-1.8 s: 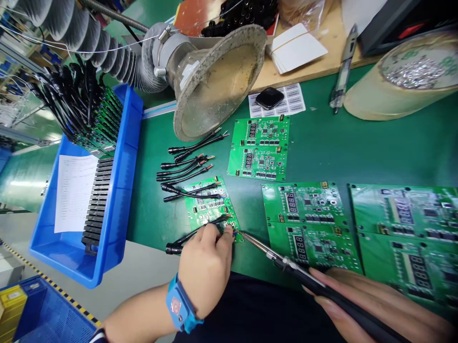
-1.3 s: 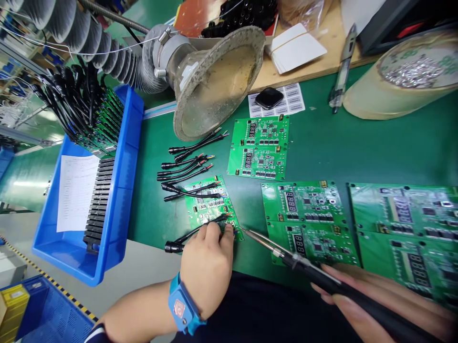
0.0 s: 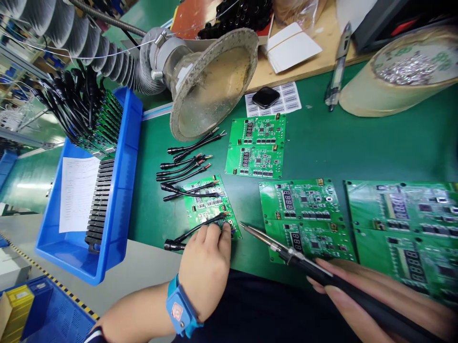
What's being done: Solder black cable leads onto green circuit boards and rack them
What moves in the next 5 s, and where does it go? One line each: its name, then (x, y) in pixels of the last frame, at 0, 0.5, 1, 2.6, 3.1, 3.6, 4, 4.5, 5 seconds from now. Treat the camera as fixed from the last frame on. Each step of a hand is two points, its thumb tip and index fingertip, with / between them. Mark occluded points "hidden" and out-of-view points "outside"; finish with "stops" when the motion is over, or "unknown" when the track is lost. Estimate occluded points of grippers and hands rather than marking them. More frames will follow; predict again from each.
soldering iron: (311, 272) (309, 271) (306, 269) (279, 231) (309, 234) (345, 238) (379, 242) (366, 239) (368, 240)
black cable lead: (178, 247) (177, 243) (175, 245) (181, 235) stops
black cable lead: (185, 175) (185, 175) (185, 175) (185, 175) (194, 174) (205, 188) (212, 185) stops
black cable lead: (181, 171) (181, 171) (181, 171) (181, 171) (191, 167) (282, 210) stops
left hand: (223, 240)/(228, 224) (226, 237)/(232, 228) (225, 234)/(230, 228) (193, 194)/(191, 186) (184, 171)/(190, 167) (257, 197)/(267, 189) (260, 194)/(273, 187) (264, 194)/(269, 189) (262, 193)/(272, 186)

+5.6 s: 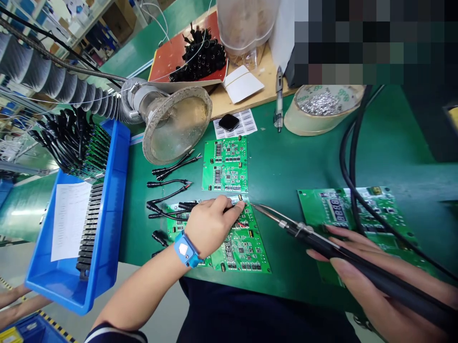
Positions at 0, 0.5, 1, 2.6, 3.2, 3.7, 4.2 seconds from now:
soldering iron: (323, 246) (315, 244) (312, 244) (324, 251) (343, 279) (360, 303) (349, 300)
black cable lead: (190, 206) (196, 205) (197, 206) (198, 205) (215, 211) stops
black cable lead: (238, 226) (238, 226) (238, 226) (238, 226) (247, 235) (249, 244) (249, 242)
left hand: (234, 211)/(242, 203) (234, 212)/(242, 214) (232, 212)/(243, 214) (240, 209)/(241, 201) (241, 239)/(246, 223) (250, 253)/(251, 238) (250, 249)/(248, 237)
right hand: (331, 261)/(318, 251) (319, 260)/(311, 246) (316, 258)/(307, 245) (330, 266)/(326, 256) unknown

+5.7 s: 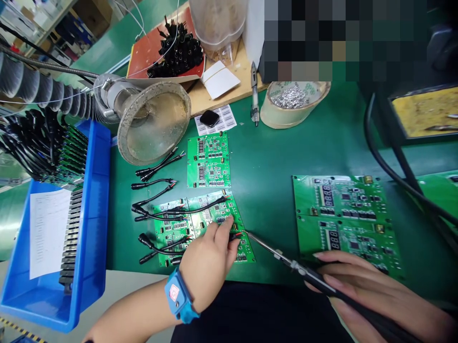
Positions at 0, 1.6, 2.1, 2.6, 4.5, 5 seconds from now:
black cable lead: (233, 235) (236, 233) (237, 233) (237, 233) (222, 234) (222, 234)
black cable lead: (161, 167) (161, 167) (161, 167) (161, 167) (161, 167) (152, 174)
left hand: (233, 241)/(232, 221) (230, 238)/(230, 236) (230, 239)/(230, 236) (236, 239)/(233, 235) (156, 186)/(154, 175) (142, 184)/(148, 172)

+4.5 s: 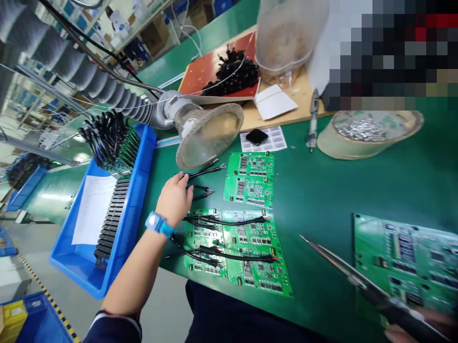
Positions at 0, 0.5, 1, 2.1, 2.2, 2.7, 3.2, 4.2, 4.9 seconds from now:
soldering iron: hidden hidden hidden (379, 253) (382, 255) (375, 311) (368, 306) (373, 306) (366, 300)
black cable lead: (204, 172) (195, 176) (237, 208) (285, 227) (272, 225) (216, 217) (213, 217) (214, 222) (213, 224)
black cable lead: (200, 170) (193, 172) (235, 215) (267, 240) (266, 252) stops
left hand: (194, 188)/(193, 178) (182, 183)/(189, 174) (252, 214)/(259, 198) (282, 234)/(289, 223) (263, 234)/(274, 217) (252, 238)/(263, 227) (254, 238)/(265, 226) (255, 237)/(266, 228) (261, 236)/(267, 228)

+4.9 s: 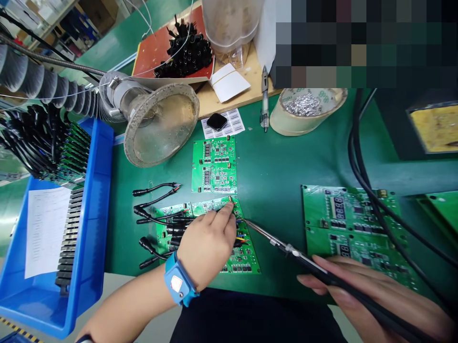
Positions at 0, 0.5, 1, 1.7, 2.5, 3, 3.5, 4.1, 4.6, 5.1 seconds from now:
soldering iron: (315, 269) (313, 268) (322, 260) (316, 258) (313, 262) (336, 258) (363, 253) (396, 247) (400, 248) (317, 247)
black cable lead: (180, 226) (181, 227) (182, 223) (183, 214) (182, 215) (181, 214) (182, 214) (203, 212) stops
black cable lead: (175, 241) (175, 241) (175, 241) (175, 241) (175, 241) (175, 241) (175, 241) (175, 241) (227, 251) (255, 250)
left hand: (228, 226)/(233, 217) (229, 223)/(233, 218) (233, 225)/(234, 217) (231, 222)/(234, 214) (232, 220)/(236, 213) (231, 222)/(236, 214) (231, 221)/(234, 213) (220, 249)/(227, 226) (232, 258)/(240, 231) (264, 257)/(262, 242)
right hand: (333, 283)/(319, 256) (334, 285)/(319, 259) (344, 280)/(331, 258) (331, 272)/(313, 252) (330, 277)/(315, 251) unknown

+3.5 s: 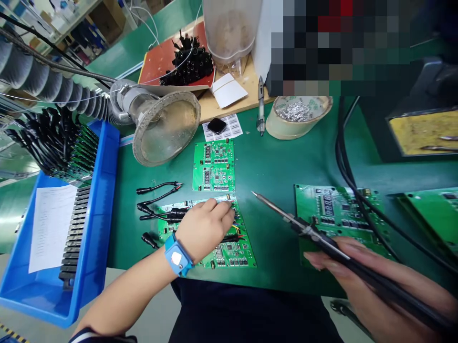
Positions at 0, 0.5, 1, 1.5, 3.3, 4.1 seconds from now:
soldering iron: (346, 243) (375, 237) (378, 237) (305, 236) hidden (336, 307)
black cable lead: (183, 211) (204, 209) stops
black cable lead: (233, 227) (233, 227) (235, 232) (253, 229) (237, 261) (235, 266)
left hand: (229, 216)/(233, 210) (218, 238)/(225, 218) (229, 247)/(237, 223) (258, 245)/(257, 233) (238, 267)/(242, 259) (240, 268)/(244, 261)

